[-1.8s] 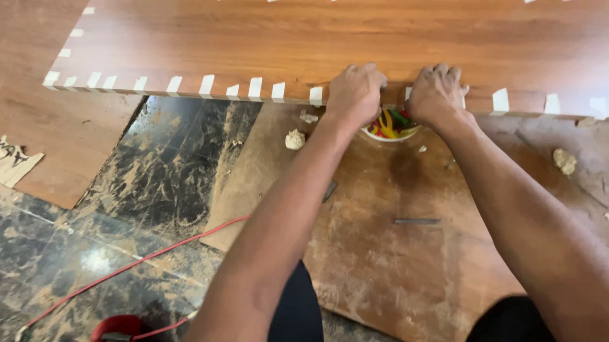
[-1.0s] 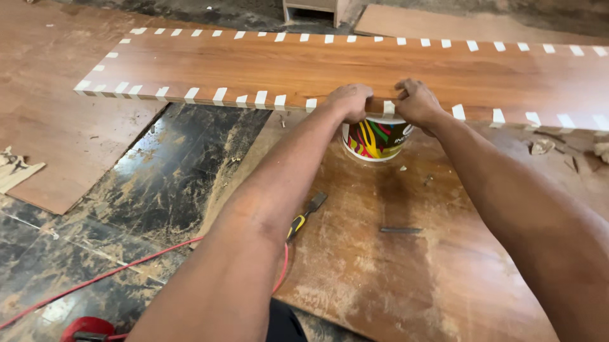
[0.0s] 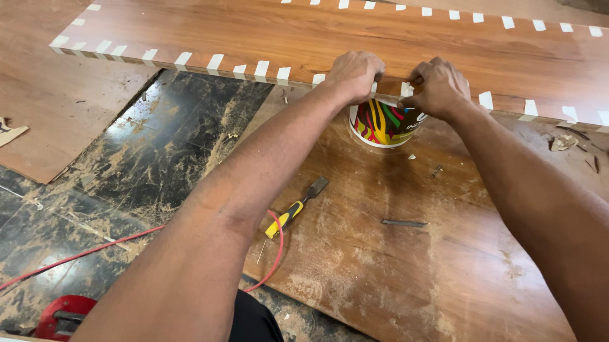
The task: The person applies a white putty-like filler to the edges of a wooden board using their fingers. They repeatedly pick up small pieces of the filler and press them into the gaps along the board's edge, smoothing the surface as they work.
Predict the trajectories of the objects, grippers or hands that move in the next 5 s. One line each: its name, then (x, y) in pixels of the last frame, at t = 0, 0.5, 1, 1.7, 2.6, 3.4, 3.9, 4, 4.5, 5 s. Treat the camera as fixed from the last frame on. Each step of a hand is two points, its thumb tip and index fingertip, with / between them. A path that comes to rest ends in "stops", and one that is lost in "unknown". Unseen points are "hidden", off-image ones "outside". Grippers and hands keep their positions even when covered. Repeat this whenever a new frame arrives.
wad of masking tape: (406, 90) (406, 92) (404, 92) (402, 92) (396, 94) (396, 94) (395, 91) (397, 92) (397, 100) (395, 109)
right hand: (400, 107)/(415, 79) (399, 107)/(410, 83) (396, 106)/(405, 83) (398, 109)/(408, 89) (405, 86)/(403, 85) (401, 82)/(402, 86) (401, 89)/(403, 84) (401, 89)/(402, 86) (407, 119)/(396, 111) (400, 122)/(397, 120)

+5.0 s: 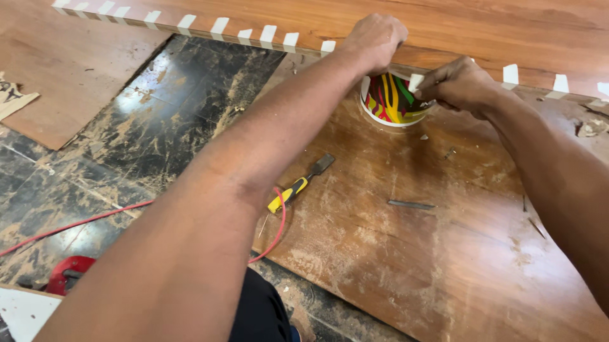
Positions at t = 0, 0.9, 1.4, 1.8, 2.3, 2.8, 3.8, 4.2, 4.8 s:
wad of masking tape: (416, 83) (429, 168) (404, 156) (450, 165) (392, 104) (394, 64) (384, 110) (382, 102) (385, 87)
masking tape strip: hidden (381, 53) (387, 46) (380, 55) hidden hidden (375, 39) (371, 42) (379, 64)
left hand: (382, 48)/(392, 47) (379, 66)/(382, 43) (382, 56)/(389, 28) (380, 40)/(384, 45) (386, 64)/(388, 57) (387, 34)/(387, 19) (368, 51)/(374, 29) (375, 20)/(374, 32) (379, 53)/(373, 63)
right hand: (421, 97)/(418, 95) (422, 163)/(434, 169) (402, 148)/(408, 157) (439, 156)/(452, 163) (408, 66)/(392, 99) (404, 58)/(401, 68) (404, 101)/(386, 101) (388, 95)/(389, 95) (389, 79)/(379, 85)

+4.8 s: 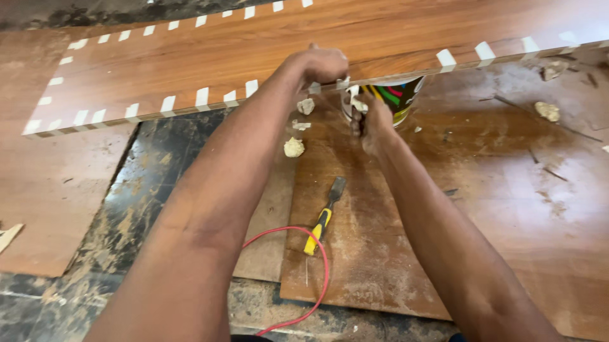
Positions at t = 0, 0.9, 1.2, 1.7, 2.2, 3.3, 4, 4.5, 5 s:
wad of masking tape: (359, 104) (338, 96) (337, 150) (332, 143) (334, 138) (320, 106) (329, 157) (317, 144) (319, 147)
masking tape strip: (314, 88) (311, 83) (312, 80) (313, 81) (312, 84) (319, 102) hidden hidden hidden
left hand: (341, 76)/(338, 86) (304, 91)/(313, 66) (300, 74)/(313, 70) (299, 81)/(313, 76) (308, 71)/(311, 73) (294, 94)/(288, 66) (283, 106)/(278, 83) (279, 97)/(282, 86) (271, 91)/(274, 85)
right hand: (360, 95)/(353, 103) (340, 100)/(341, 103) (346, 138)/(335, 136) (338, 113)/(327, 125) (337, 110)/(328, 120) (320, 99)/(325, 106) (334, 147)/(324, 139) (318, 127)/(312, 131) (320, 132)/(315, 137)

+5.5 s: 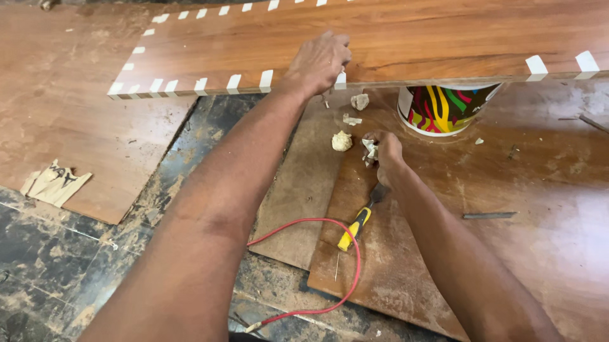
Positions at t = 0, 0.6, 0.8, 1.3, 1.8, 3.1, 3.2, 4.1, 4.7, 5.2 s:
wad of masking tape: (369, 151) (362, 145) (350, 122) (344, 115) (346, 125) (363, 136) (363, 136) (319, 112) (341, 147) (332, 151)
masking tape strip: (341, 81) (338, 85) (343, 94) (338, 89) hidden hidden hidden hidden hidden hidden
masking tape strip: hidden hidden hidden (314, 80) (314, 77) (313, 81) (315, 81) (313, 94) hidden hidden
left hand: (338, 56)/(336, 62) (337, 78)/(338, 82) (330, 102)/(335, 103) (308, 102)/(314, 68) (312, 94)/(319, 65) (310, 58)/(309, 67) (313, 60)/(316, 59) (310, 87)/(313, 82) (293, 91)/(295, 77) (295, 93)/(299, 85)
right hand: (373, 136)/(367, 141) (373, 111)/(354, 134) (355, 88)/(345, 104) (340, 92)/(334, 96) (345, 106)/(337, 108) (377, 114)/(366, 124) (375, 115)/(364, 125) (316, 97)/(318, 101) (341, 139)/(340, 140) (333, 139)/(329, 142)

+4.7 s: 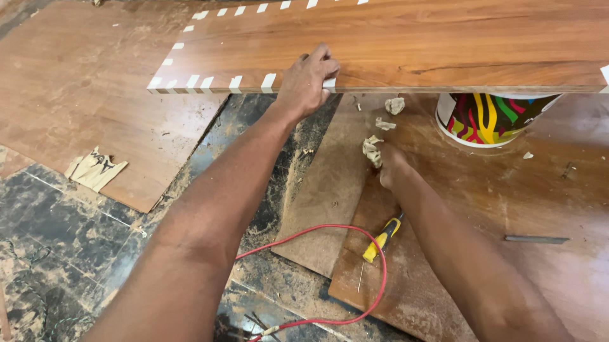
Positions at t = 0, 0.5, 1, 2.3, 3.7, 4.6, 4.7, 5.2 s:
wad of masking tape: (372, 150) (363, 154) (362, 143) (342, 116) outside outside outside outside
masking tape strip: (329, 85) (331, 87) (337, 88) (334, 106) hidden hidden hidden hidden
left hand: (328, 91)/(331, 77) (329, 92)/(334, 84) (333, 84)/(339, 81) (321, 107)/(328, 105) (359, 77)/(375, 43) (470, 84)/(512, 32) (472, 84)/(513, 30) (463, 90)/(525, 29)
right hand: (373, 142)/(371, 143) (365, 142)/(360, 145) (368, 135)/(355, 137) (336, 100)/(337, 102) (579, 90)/(603, 47) (587, 43)/(608, 34) (576, 59)/(585, 54) (578, 74)/(584, 89)

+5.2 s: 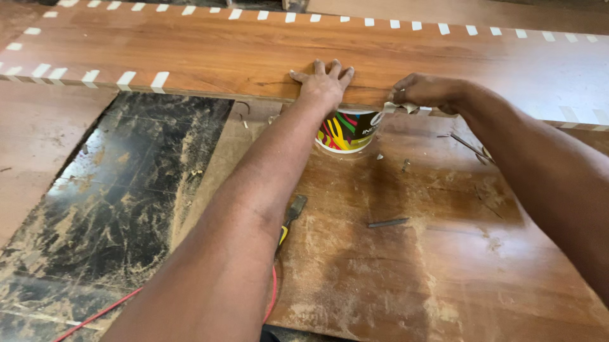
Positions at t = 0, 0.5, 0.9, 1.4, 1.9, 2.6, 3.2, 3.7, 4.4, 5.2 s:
wad of masking tape: (407, 107) hidden hidden hidden (481, 92) (475, 97) hidden hidden (444, 146) (445, 96)
masking tape strip: (461, 107) (461, 107) (461, 107) (461, 107) (461, 107) (452, 113) (443, 123) hidden hidden hidden
left hand: (318, 110)/(352, 66) (320, 117)/(349, 71) (316, 126)/(347, 75) (306, 117)/(341, 69) (313, 113)/(344, 69) (307, 118)/(343, 73) (307, 116)/(340, 74) (311, 119)/(342, 74) (318, 119)/(345, 72) (316, 119)/(347, 69)
right hand: (387, 100)/(393, 110) (376, 151)/(379, 126) (369, 163)/(378, 157) (414, 91)/(419, 93) (455, 102)/(467, 92) (456, 108)/(451, 104) (460, 122)/(453, 126) (461, 121)/(451, 127) (433, 144)/(433, 133) (419, 115)/(429, 88)

